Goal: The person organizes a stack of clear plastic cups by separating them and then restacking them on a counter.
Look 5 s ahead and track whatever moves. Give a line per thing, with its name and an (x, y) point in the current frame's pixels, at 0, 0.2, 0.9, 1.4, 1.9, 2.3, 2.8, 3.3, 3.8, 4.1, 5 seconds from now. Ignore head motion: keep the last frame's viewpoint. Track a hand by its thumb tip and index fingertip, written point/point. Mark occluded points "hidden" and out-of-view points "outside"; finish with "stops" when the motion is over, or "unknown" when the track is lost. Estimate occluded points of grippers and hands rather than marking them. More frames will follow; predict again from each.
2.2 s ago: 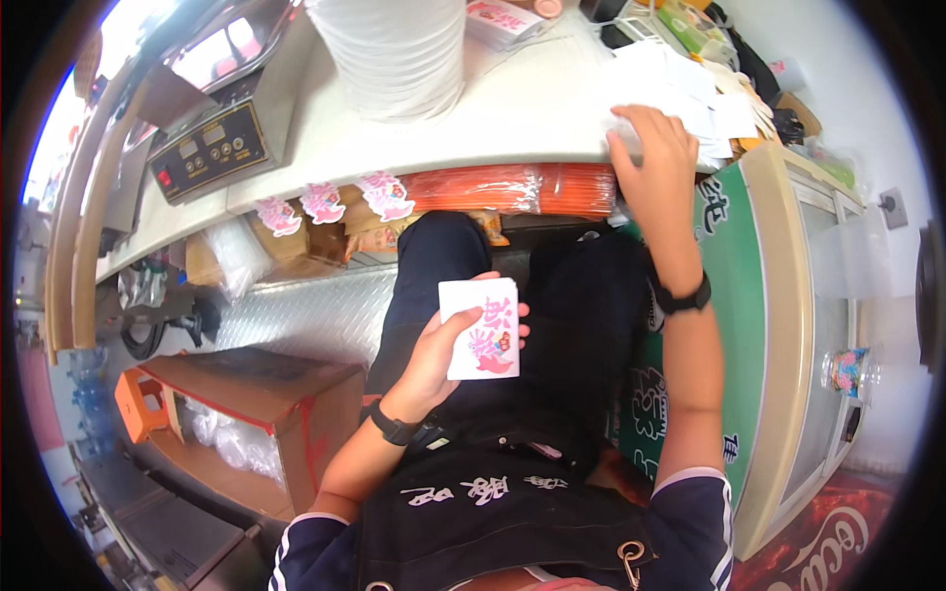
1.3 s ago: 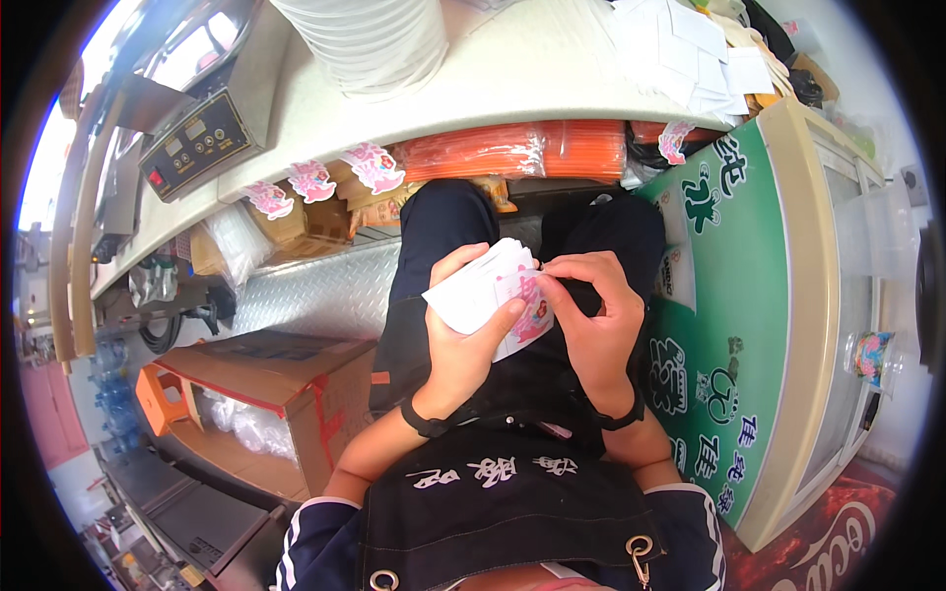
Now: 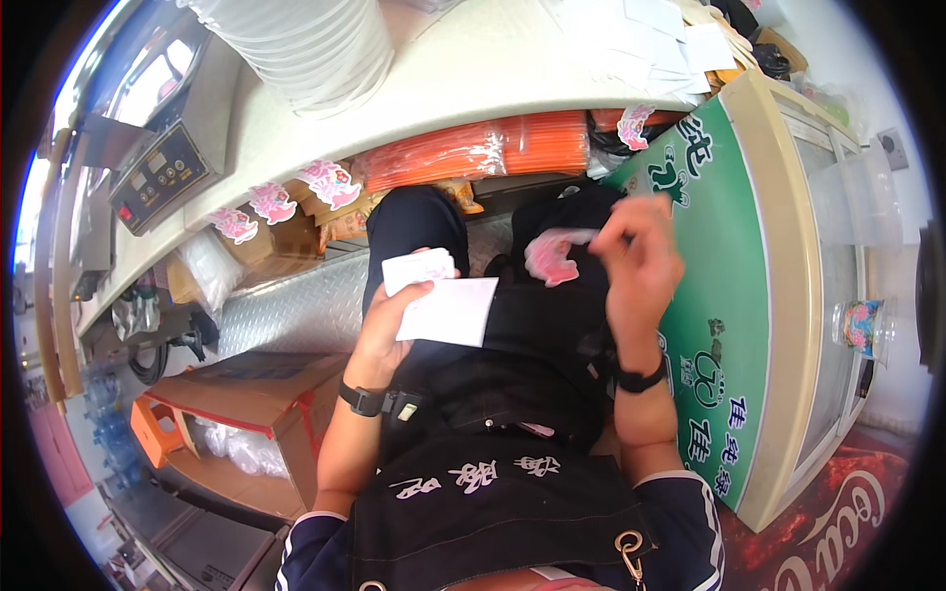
stack of sticker sheets: (418, 273) (405, 277) (439, 268) (441, 287) (428, 283) (430, 285) (433, 285) (443, 268) (401, 271) (414, 268) (417, 266)
pink cartoon sticker: (554, 256) (593, 143) (589, 128) stops
pink cartoon sticker: hidden hidden hidden (464, 304) (476, 291) (475, 291) (479, 291) (496, 305) (542, 129) stops
white backing paper: (449, 312) (442, 318) (485, 327) hidden hidden hidden hidden hidden hidden hidden hidden
white backing paper: hidden hidden hidden hidden hidden hidden hidden (480, 316) (450, 301) (464, 305) hidden
left hand: (428, 287)/(432, 253) (417, 287)/(418, 254) (459, 283)/(456, 242) (447, 279)/(443, 237) (469, 288)/(422, 243) (475, 291)/(429, 247) (472, 290)/(431, 245) (462, 280)/(464, 244) (413, 274)/(411, 245) (430, 275)/(428, 240) (457, 279)/(424, 232)
right hand: (590, 232)/(605, 236) (611, 142)/(630, 142) (505, 307)/(489, 278) (574, 125)/(574, 101) (487, 264)/(485, 242) (492, 261)/(493, 244) (494, 267)/(502, 256) (498, 309)/(500, 302) (546, 113)/(575, 109) (549, 138)/(584, 128) (483, 267)/(482, 247)

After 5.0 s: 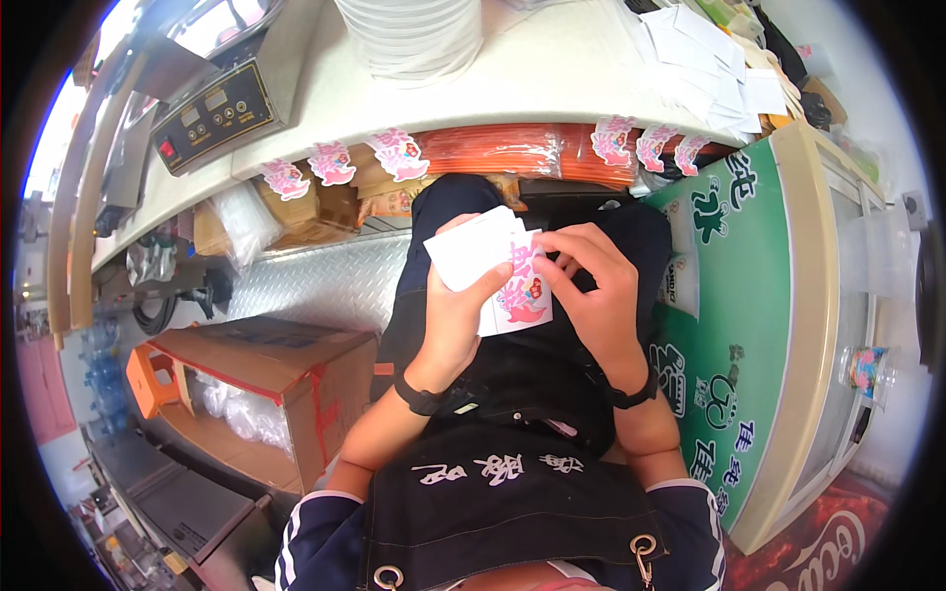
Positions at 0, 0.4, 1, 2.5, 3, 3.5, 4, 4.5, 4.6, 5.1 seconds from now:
stack of sticker sheets: (471, 251) (479, 272) (484, 273) (458, 272) (430, 258) (448, 257) (469, 269) (456, 259) stops
pink cartoon sticker: (522, 287) (530, 282) (534, 281) (509, 236) (540, 165) (544, 141) stops
white backing paper: hidden hidden hidden (487, 225) (470, 266) (499, 276) hidden hidden hidden hidden
left hand: (512, 269)/(482, 219) (524, 286)/(481, 241) (527, 286)/(485, 243) (428, 233)/(471, 228) (447, 258)/(450, 235) (476, 264)/(471, 224) (475, 254)/(482, 218) (497, 266)/(460, 221) (498, 271)/(459, 226) (498, 274)/(453, 229)
right hand: (539, 261)/(542, 241) (542, 260)/(547, 248) (544, 252)/(556, 247) (534, 218)/(545, 213) (556, 156)/(583, 152) (532, 201)/(555, 154) (636, 118)/(633, 93) (523, 253)/(532, 234) (521, 256)/(531, 237) (526, 255)/(534, 248)

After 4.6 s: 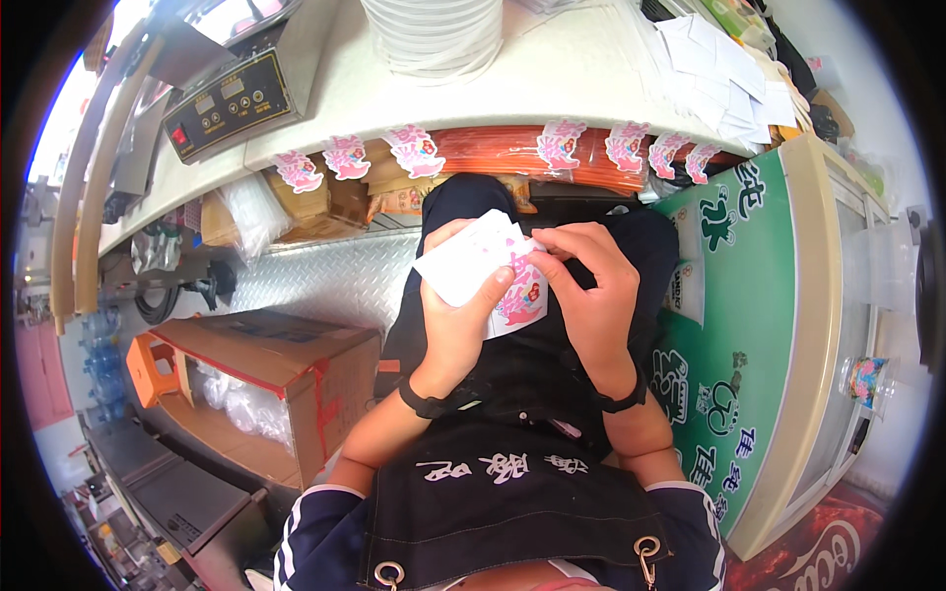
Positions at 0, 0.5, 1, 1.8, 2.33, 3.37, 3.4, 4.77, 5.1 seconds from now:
stack of sticker sheets: (467, 262) (470, 265) (471, 265) (424, 248) (438, 238) (474, 259) (473, 259) (471, 272) (471, 271)
pink cartoon sticker: (519, 288) (523, 288) (518, 308) (503, 160) (506, 143) stops
white backing paper: hidden hidden (506, 327) (467, 290) (496, 284) (653, 39) stops
left hand: (510, 271)/(472, 225) (510, 274)/(466, 228) (458, 238)/(495, 228) (445, 257)/(442, 234) (468, 249)/(454, 211) (506, 268)/(479, 216) (509, 270)/(481, 218) (515, 282)/(477, 230) (513, 282)/(475, 232)
right hand: (533, 257)/(544, 239) (538, 256)/(547, 250) (526, 289)/(521, 270) (525, 150)/(536, 151) (507, 246)/(509, 199) (531, 246)/(534, 225) (531, 245)/(534, 224) (526, 255)/(530, 238) (524, 252)/(534, 242)

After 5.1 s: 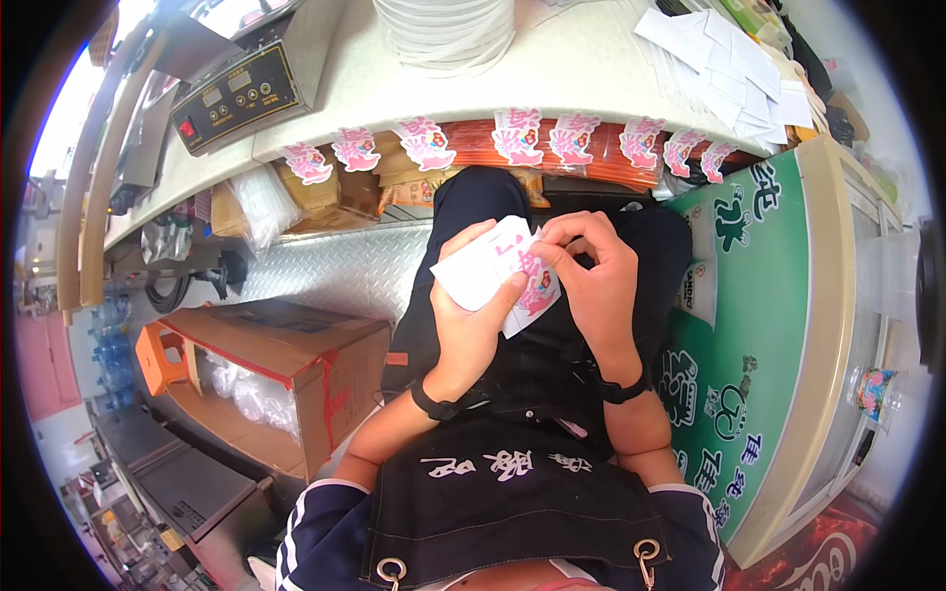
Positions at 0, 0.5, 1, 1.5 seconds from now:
stack of sticker sheets: (480, 266) (497, 260) (420, 252) (451, 240)
pink cartoon sticker: (534, 278) (521, 321) (472, 143) (745, 95)
white backing paper: hidden (512, 336) (458, 284) (493, 284)
left hand: (523, 278)/(485, 226) (507, 280)/(524, 261) (432, 258)/(443, 243) (456, 247)/(473, 230)
right hand: (535, 247)/(545, 238) (516, 309)/(513, 294) (474, 139)/(490, 139) (747, 127)/(778, 131)

